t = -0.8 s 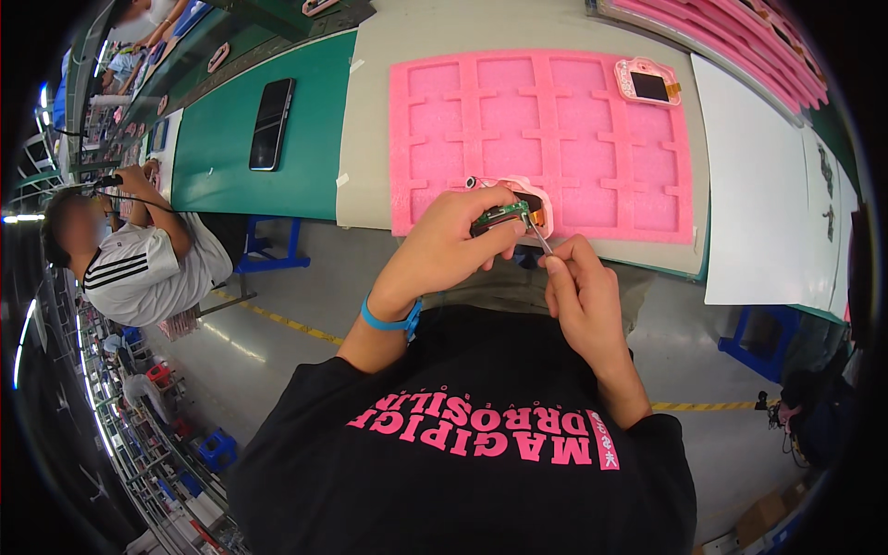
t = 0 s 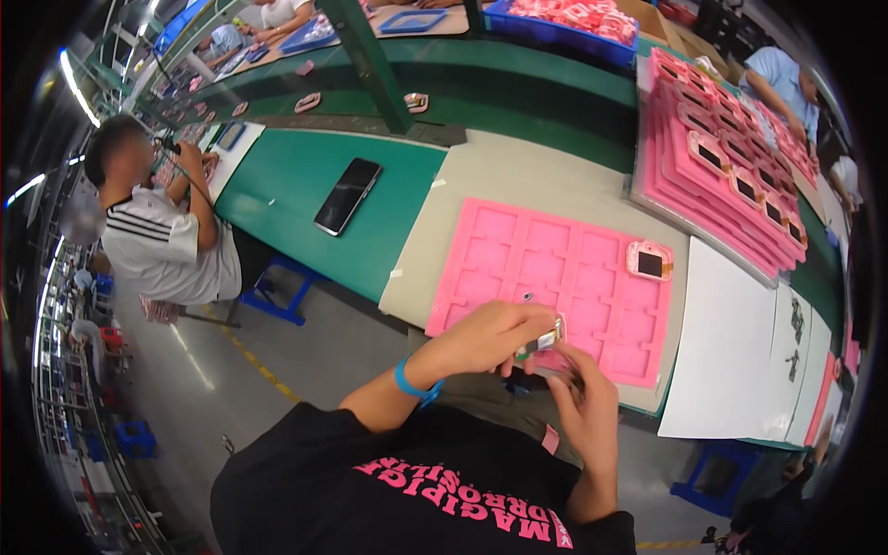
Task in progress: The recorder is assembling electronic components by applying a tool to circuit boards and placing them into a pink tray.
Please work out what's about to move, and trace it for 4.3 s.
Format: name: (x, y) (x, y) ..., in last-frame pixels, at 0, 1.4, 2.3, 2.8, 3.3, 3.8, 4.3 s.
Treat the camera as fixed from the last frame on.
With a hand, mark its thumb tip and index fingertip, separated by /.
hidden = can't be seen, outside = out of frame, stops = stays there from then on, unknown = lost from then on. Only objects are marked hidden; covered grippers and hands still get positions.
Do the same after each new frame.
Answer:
pink toy camera casing: (545, 341) (497, 322) (556, 153) (553, 131) stops
pink toy camera casing: (649, 261) (649, 261) (649, 261) (647, 253) (583, 314) stops
green circuit board: (536, 344) (491, 326) (555, 154) (554, 131) stops
green circuit board: hidden hidden hidden (772, 362) (768, 364) (562, 371) (577, 311)
metal tweezers: (554, 372) (544, 332) (613, 372) (598, 388) (582, 404) (566, 419) (600, 376)
left hand: (547, 322)/(556, 322) (517, 333)/(519, 296) (552, 172)/(545, 146) (641, 287)/(658, 275) (572, 330)/(589, 325) (566, 372)/(576, 374) (586, 323)/(581, 335)
right hand: (556, 374)/(558, 350) (550, 336)/(537, 310) (596, 364)/(599, 353) (768, 371)/(771, 368) (766, 372)/(769, 371) (553, 399)/(564, 386) (594, 386)/(585, 382)

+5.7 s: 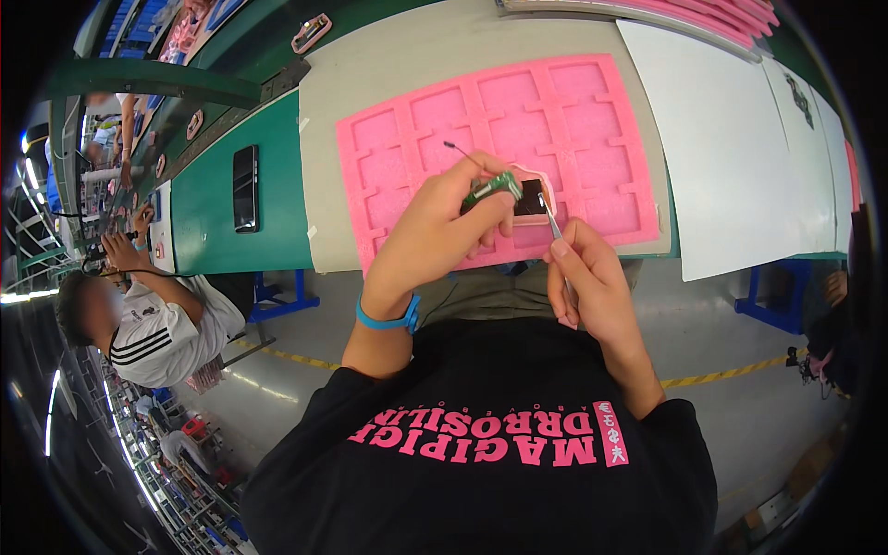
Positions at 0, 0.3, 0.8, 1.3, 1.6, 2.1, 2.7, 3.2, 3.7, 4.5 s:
pink toy camera casing: (527, 196) (528, 203) (520, 212) (519, 215) (524, 213) (517, 231) (513, 221) (510, 220) (490, 233) (394, 7)
green circuit board: (493, 191) (499, 208) (495, 214) (496, 219) (505, 214) (500, 241) (503, 224) (500, 222) (486, 236) (394, 7)
metal tweezers: (556, 232) (548, 237) (547, 241) (547, 246) (546, 249) (529, 246) (527, 228) (528, 223) (648, 200) hidden
pink foam tray: (497, 160) (497, 160) (497, 160) (497, 160) (497, 160) (497, 160) (497, 160) (497, 160) (502, 168) (779, 224)
left hand: (511, 208)/(518, 187) (508, 219)/(518, 199) (510, 228)/(517, 210) (516, 230)/(520, 216) (524, 222)/(528, 214) (489, 185)/(524, 179) (461, 244)/(461, 194) (491, 253)/(481, 194) (460, 251)/(454, 188) (383, 19)/outside

